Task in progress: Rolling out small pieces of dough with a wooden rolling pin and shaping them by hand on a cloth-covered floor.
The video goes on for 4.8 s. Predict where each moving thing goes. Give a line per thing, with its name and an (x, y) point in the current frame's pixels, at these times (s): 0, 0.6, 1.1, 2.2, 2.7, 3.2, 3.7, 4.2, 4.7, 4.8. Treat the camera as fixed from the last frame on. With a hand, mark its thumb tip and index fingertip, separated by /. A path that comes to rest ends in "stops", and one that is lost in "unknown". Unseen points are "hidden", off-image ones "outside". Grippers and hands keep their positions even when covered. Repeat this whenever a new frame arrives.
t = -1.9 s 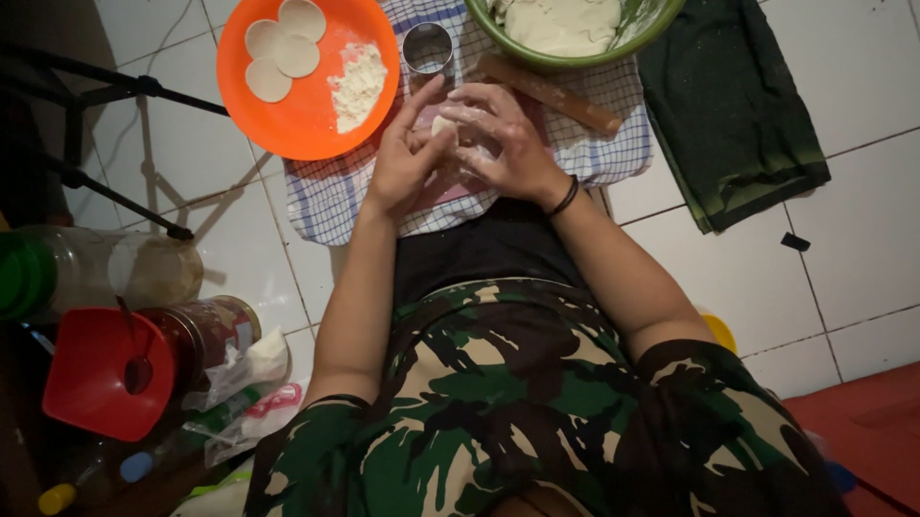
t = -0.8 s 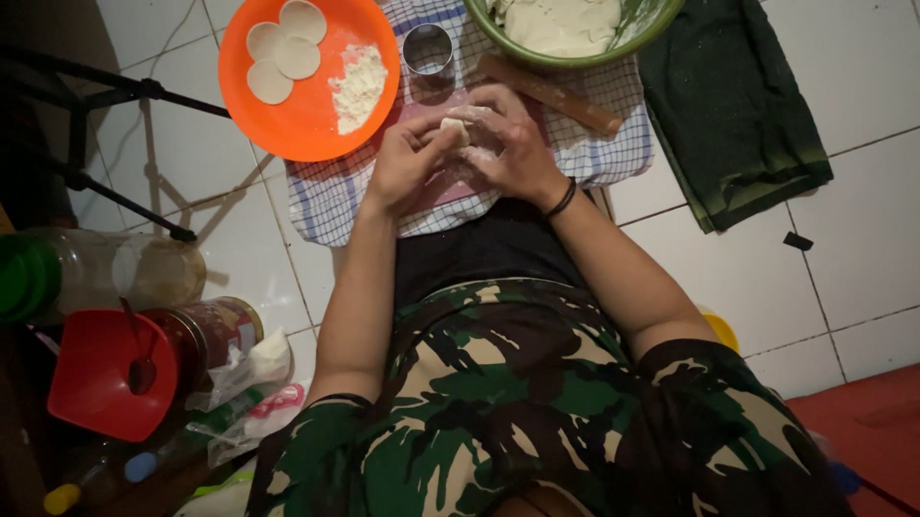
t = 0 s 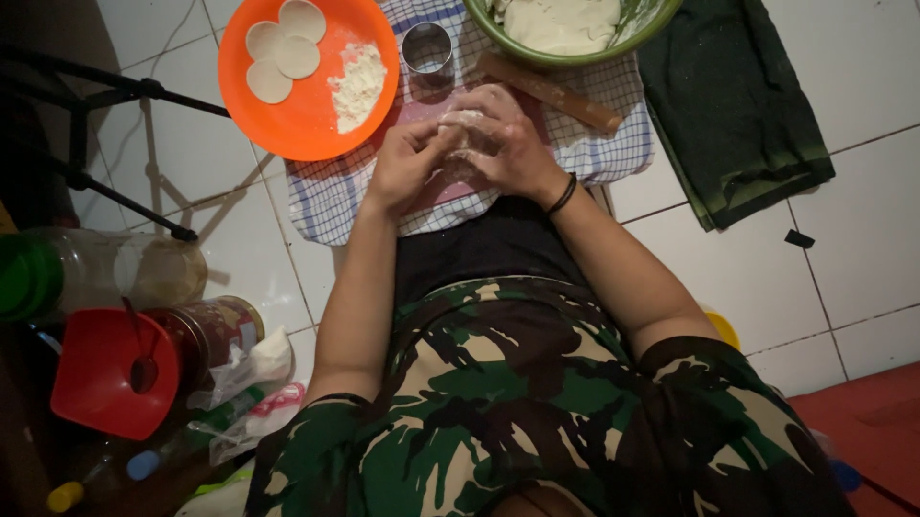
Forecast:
left hand: (454, 136)/(469, 129) (452, 129)/(466, 126) (452, 127)/(466, 135) (441, 125)/(454, 116) (450, 131)/(461, 124) (452, 131)/(465, 130) (446, 126)/(463, 126) (461, 145)/(467, 125) (450, 130)/(459, 115) (446, 127)/(457, 112)
right hand: (458, 155)/(443, 120) (456, 152)/(444, 112) (459, 152)/(447, 113) (459, 137)/(455, 104) (455, 156)/(437, 103) (457, 148)/(442, 111) (453, 149)/(442, 112) (464, 151)/(440, 119) (456, 143)/(454, 97) (455, 143)/(461, 100)

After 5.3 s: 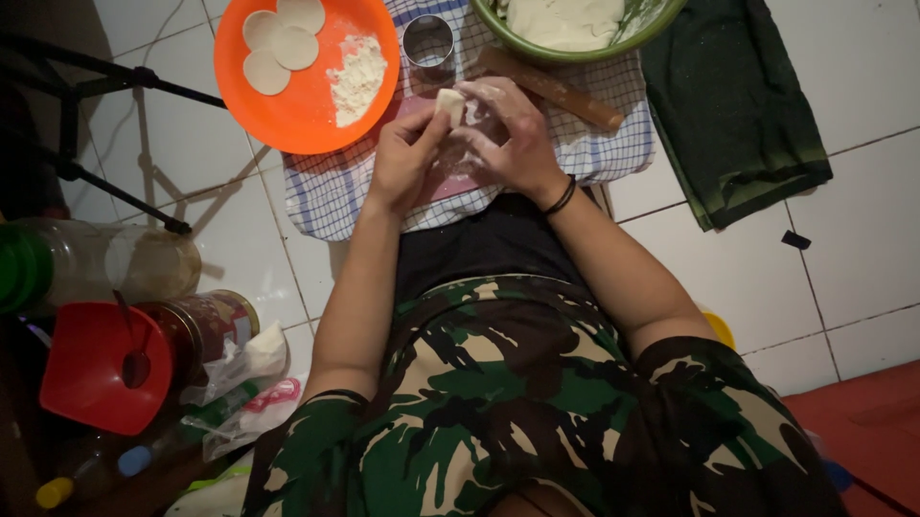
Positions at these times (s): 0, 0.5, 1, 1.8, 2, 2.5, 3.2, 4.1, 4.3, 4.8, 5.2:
small piece of white dough: (450, 106) (453, 116) (455, 129) (462, 135) (455, 126) (454, 118) (450, 119) (445, 123) (449, 126) (440, 126) (447, 133)
left hand: (444, 120)/(457, 113) (443, 122)/(461, 128) (460, 138)/(469, 137) (458, 138)/(467, 145) (450, 129)/(464, 121) (446, 128)/(454, 111) (452, 125)/(456, 116) (450, 129)/(464, 121) (447, 126)/(461, 126) (458, 124)/(462, 130) (468, 146)/(474, 122)
right hand: (459, 137)/(460, 88) (459, 137)/(454, 95) (466, 153)/(445, 116) (466, 155)/(444, 121) (459, 154)/(449, 101) (471, 133)/(465, 110) (465, 136)/(460, 107) (465, 141)/(455, 114) (468, 143)/(455, 114) (449, 150)/(448, 115) (474, 161)/(447, 119)

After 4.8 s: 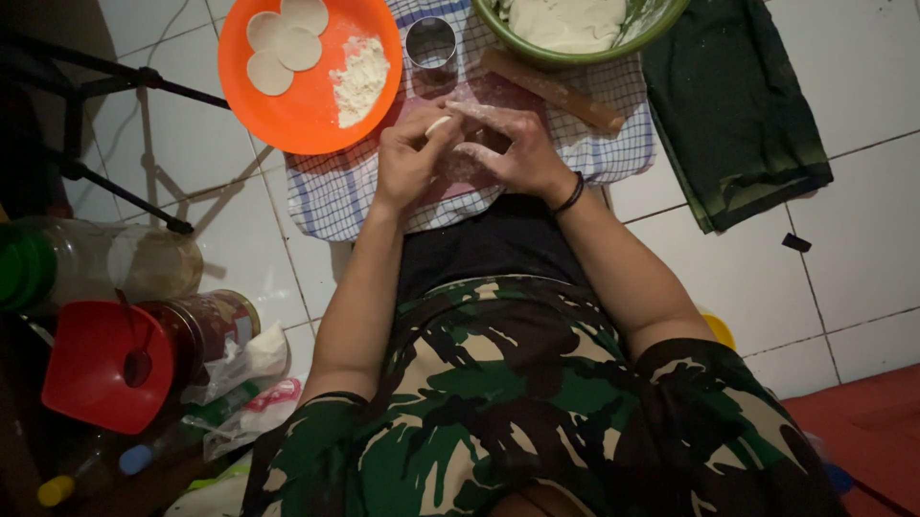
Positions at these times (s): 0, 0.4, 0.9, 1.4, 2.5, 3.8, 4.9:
small piece of white dough: (441, 126) (448, 133) (433, 120) (439, 125) (464, 120) (457, 123) (431, 107)
left hand: (460, 124)/(463, 131) (470, 147)/(475, 123) (440, 123)/(450, 118) (450, 130)/(458, 126) (457, 148)/(456, 99) (458, 137)/(452, 115) (426, 111)/(419, 89)
right hand: (451, 151)/(450, 115) (475, 161)/(448, 119) (466, 148)/(463, 78) (466, 153)/(450, 93) (460, 147)/(458, 94) (471, 138)/(463, 115) (458, 142)/(459, 136)

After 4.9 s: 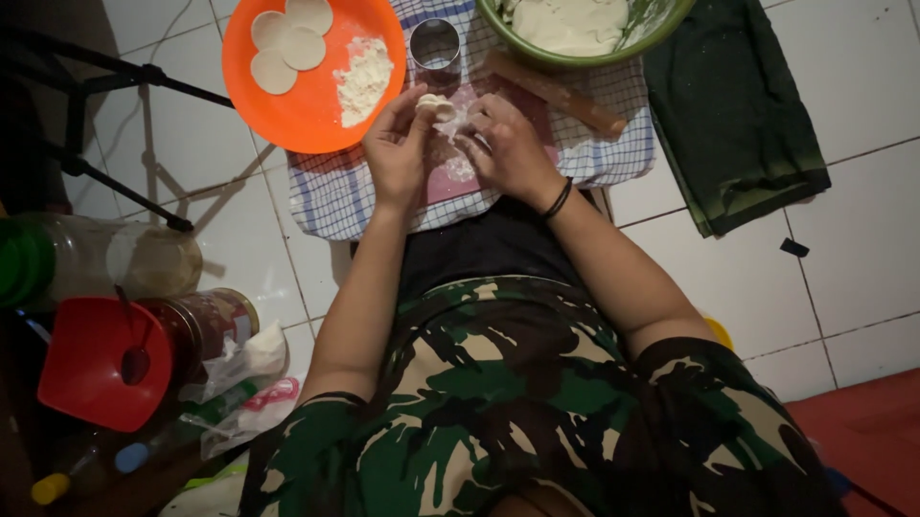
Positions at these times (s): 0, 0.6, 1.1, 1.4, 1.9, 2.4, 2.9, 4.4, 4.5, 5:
small piece of white dough: (436, 108) (463, 117) (465, 119) (465, 124) (464, 123) (469, 123) (459, 118) (466, 123) stops
left hand: (431, 111)/(424, 90) (449, 126)/(456, 110) (466, 128)/(459, 103) (472, 136)/(459, 119) (470, 134)/(458, 122) (468, 134)/(458, 125) (458, 121)/(447, 98) (468, 121)/(458, 115) (467, 124)/(458, 116) (468, 127)/(464, 122)
right hand: (462, 143)/(464, 137) (475, 135)/(473, 119) (465, 126)/(466, 107) (469, 127)/(466, 115) (471, 128)/(470, 122) (473, 127)/(473, 121) (467, 123)/(464, 103) (464, 137)/(464, 112) (466, 135)/(465, 114) (469, 133)/(470, 122)

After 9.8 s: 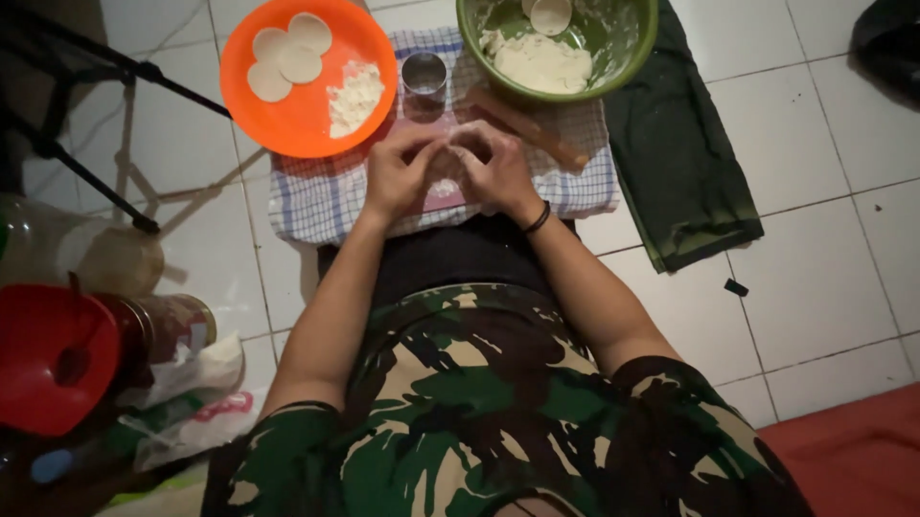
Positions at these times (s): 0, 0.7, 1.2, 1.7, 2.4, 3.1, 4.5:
small piece of white dough: (444, 142) (448, 126) (443, 129) (432, 134) (428, 127) (438, 137) (433, 119)
left hand: (445, 144)/(446, 135) (432, 127)/(441, 125) (446, 126)/(444, 119) (421, 120)/(427, 117) (432, 126)/(427, 109) (434, 125)/(436, 115) (436, 129)/(421, 90)
right hand: (452, 153)/(447, 142) (440, 138)/(445, 119) (438, 139)/(438, 129) (435, 151)/(440, 104) (433, 151)/(437, 113) (436, 153)/(438, 108) (441, 142)/(445, 99)

